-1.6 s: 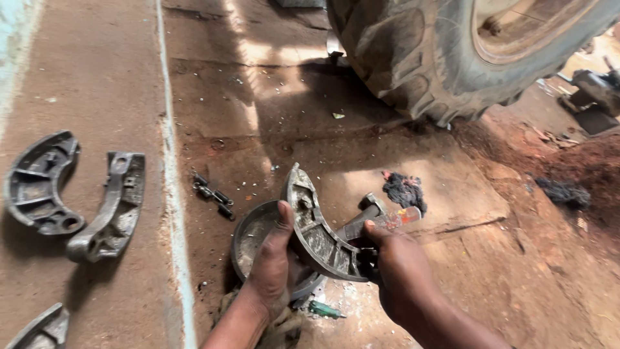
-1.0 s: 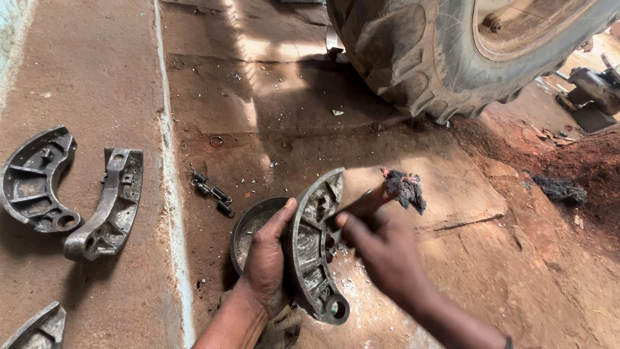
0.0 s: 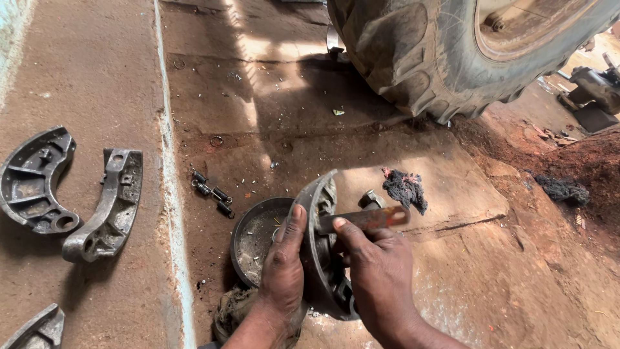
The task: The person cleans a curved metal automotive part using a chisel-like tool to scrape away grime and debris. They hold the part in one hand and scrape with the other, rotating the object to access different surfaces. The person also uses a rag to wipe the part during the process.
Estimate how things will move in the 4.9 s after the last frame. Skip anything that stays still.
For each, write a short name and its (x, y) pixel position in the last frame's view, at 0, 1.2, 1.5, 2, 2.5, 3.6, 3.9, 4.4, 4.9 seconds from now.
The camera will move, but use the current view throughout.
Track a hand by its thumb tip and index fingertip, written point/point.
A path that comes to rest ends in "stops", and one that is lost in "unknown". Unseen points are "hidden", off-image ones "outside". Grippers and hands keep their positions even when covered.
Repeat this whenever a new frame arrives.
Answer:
curved metal brake shoe: (321, 245) (312, 238) (315, 241) (314, 257) (309, 257) (313, 251) (310, 254) (312, 246) (306, 246)
flat rusty scraper blade: (364, 220) (358, 221) (360, 219) (347, 239) (346, 246) (356, 222) (354, 225) (360, 220) (350, 222)
left hand: (295, 210)/(323, 207) (292, 211)/(310, 202) (292, 207)/(322, 214) (305, 214)/(338, 236) (304, 209)/(328, 231) (302, 210)/(328, 230) (302, 210)/(331, 227) (294, 206)/(330, 221) (290, 201)/(327, 223)
right hand: (342, 224)/(334, 233) (334, 226)/(322, 244) (335, 225)/(324, 235) (326, 261)/(324, 266) (324, 259)/(325, 257) (339, 235)/(341, 250) (336, 237)/(333, 252) (335, 235)/(332, 242) (349, 224)/(342, 215)

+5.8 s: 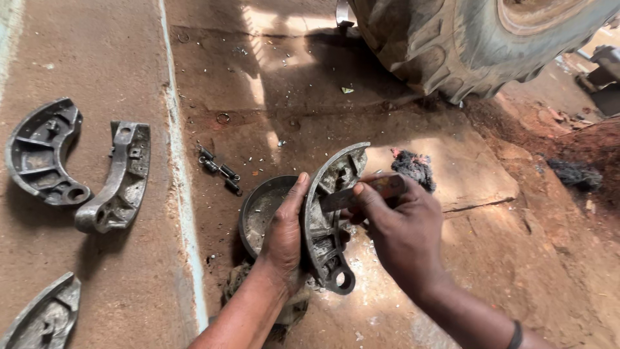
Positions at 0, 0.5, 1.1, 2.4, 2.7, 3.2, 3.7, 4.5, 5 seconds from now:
curved metal brake shoe: (322, 217) (327, 223) (326, 231) (303, 201) (294, 199) (300, 200) (293, 196) (307, 207) (293, 183)
flat rusty scraper blade: (362, 193) (360, 198) (365, 196) (338, 216) (335, 217) (339, 201) (326, 205) (332, 220) (322, 223)
left hand: (301, 175)/(340, 197) (310, 176)/(346, 195) (315, 184)/(349, 206) (270, 177)/(314, 179) (258, 169)/(300, 175) (261, 171)/(306, 176) (254, 183)/(302, 184) (277, 173)/(320, 185) (252, 158)/(292, 165)
right hand: (361, 189)/(357, 192) (344, 206)/(344, 197) (349, 199)/(350, 194) (345, 221)/(340, 216) (346, 219)/(339, 213) (351, 203)/(348, 198) (337, 210)/(334, 203) (332, 220)/(330, 218) (332, 235)/(327, 228)

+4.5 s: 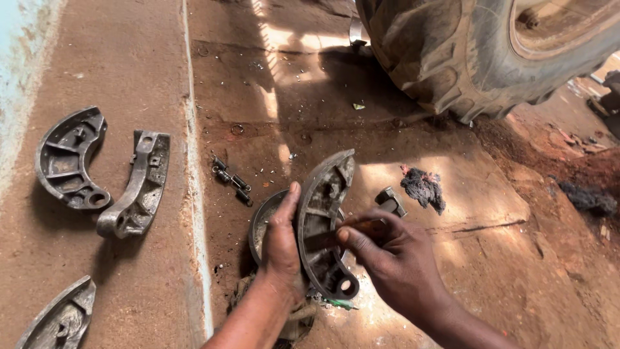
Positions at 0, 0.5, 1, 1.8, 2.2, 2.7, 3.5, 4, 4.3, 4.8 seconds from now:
curved metal brake shoe: (319, 221) (307, 196) (303, 196) (312, 200) (315, 201) (324, 226) (336, 230) (336, 236) stops
flat rusty scraper blade: (343, 235) (333, 238) (331, 236) (328, 242) (334, 249) (361, 227) (398, 206) (384, 220) (384, 217) (386, 222)
left hand: (291, 186)/(331, 199) (269, 171)/(306, 179) (267, 171)/(301, 175) (273, 175)/(309, 183) (280, 170)/(315, 180) (310, 185)/(325, 205) (326, 188)/(345, 213) (329, 191)/(358, 213) (329, 189)/(356, 216) (330, 189)/(357, 218)
right hand: (343, 235)/(341, 232) (343, 251)/(339, 243) (345, 250)/(336, 238) (342, 260)/(326, 237) (350, 251)/(329, 243) (339, 244)/(342, 239) (378, 210)/(376, 212) (359, 233)/(353, 232) (363, 235)/(357, 236) (365, 240)/(355, 239)

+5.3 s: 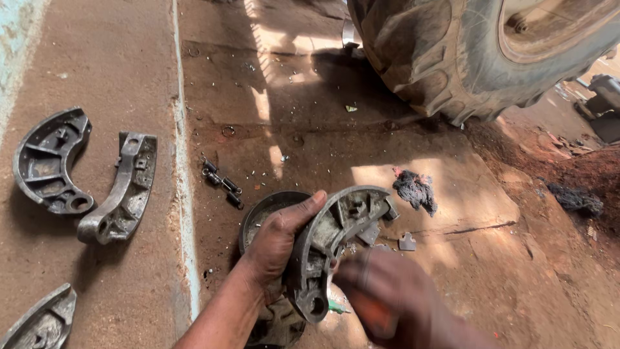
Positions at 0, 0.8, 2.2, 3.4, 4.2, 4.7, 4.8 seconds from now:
curved metal brake shoe: (323, 240) (324, 230) (334, 241) (329, 254) (303, 266) (312, 271) (311, 266)
flat rusty scraper blade: (368, 308) (367, 233) (439, 193) (388, 193) (387, 214) (348, 206) (346, 214)
left hand: (316, 192)/(338, 227) (306, 192)/(335, 204) (328, 201)/(351, 226) (330, 219)/(344, 215) (307, 232)/(322, 234) (312, 240)/(326, 233) (310, 234)/(327, 227)
right hand: (347, 293)/(338, 277) (343, 246)/(338, 245) (411, 198)/(406, 210) (382, 185)/(367, 172) (380, 223)/(368, 209) (368, 231)/(349, 208) (369, 241)/(345, 219)

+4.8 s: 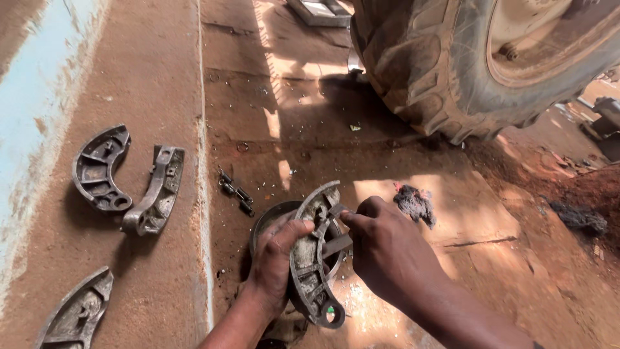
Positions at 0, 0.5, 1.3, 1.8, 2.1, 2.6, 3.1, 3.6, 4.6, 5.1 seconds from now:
curved metal brake shoe: (308, 252) (306, 249) (310, 243) (314, 249) (313, 254) (314, 255) (318, 242) (320, 237) (326, 251) (322, 252)
flat rusty scraper blade: (339, 211) (342, 197) (332, 213) (344, 222) (352, 219) (349, 206) (338, 221) (342, 215) (340, 217) (347, 221)
left hand: (307, 224)/(323, 222) (306, 215)/(319, 222) (308, 218)/(317, 203) (314, 218)/(324, 212) (308, 207)/(334, 219) (311, 216)/(328, 218) (294, 207)/(314, 210) (297, 210)/(309, 206) (305, 214)/(334, 220) (307, 208)/(335, 223)
right hand: (358, 233)/(338, 215) (359, 214)/(344, 201) (354, 221)/(333, 215) (357, 225)/(343, 217) (379, 223)/(357, 209) (370, 205)/(343, 204) (346, 224)/(343, 230) (355, 223)/(347, 223) (342, 214)/(342, 196) (340, 222)/(334, 213)

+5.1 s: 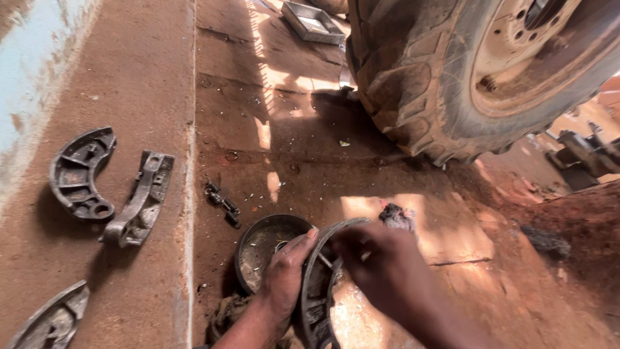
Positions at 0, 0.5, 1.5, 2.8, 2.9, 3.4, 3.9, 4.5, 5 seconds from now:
curved metal brake shoe: (319, 277) (323, 276) (331, 273) (323, 291) (323, 291) (323, 299) (321, 271) stops
flat rusty scraper blade: (347, 248) (360, 233) (364, 232) (373, 249) (372, 242) (370, 255) (376, 241) (366, 240) (355, 240)
left hand: (306, 232)/(333, 248) (301, 232)/(331, 239) (305, 242)/(332, 239) (327, 242)/(354, 259) (330, 240)/(355, 273) (336, 251)/(351, 280) (319, 238)/(341, 239) (320, 238)/(337, 231) (316, 235)/(335, 228)
right hand: (340, 249)/(335, 239) (349, 232)/(347, 231) (352, 225)/(346, 228) (360, 271)/(355, 262) (361, 256)/(358, 249) (367, 281)/(365, 275) (359, 245)/(354, 238) (339, 247)/(337, 249) (340, 245)/(339, 251)

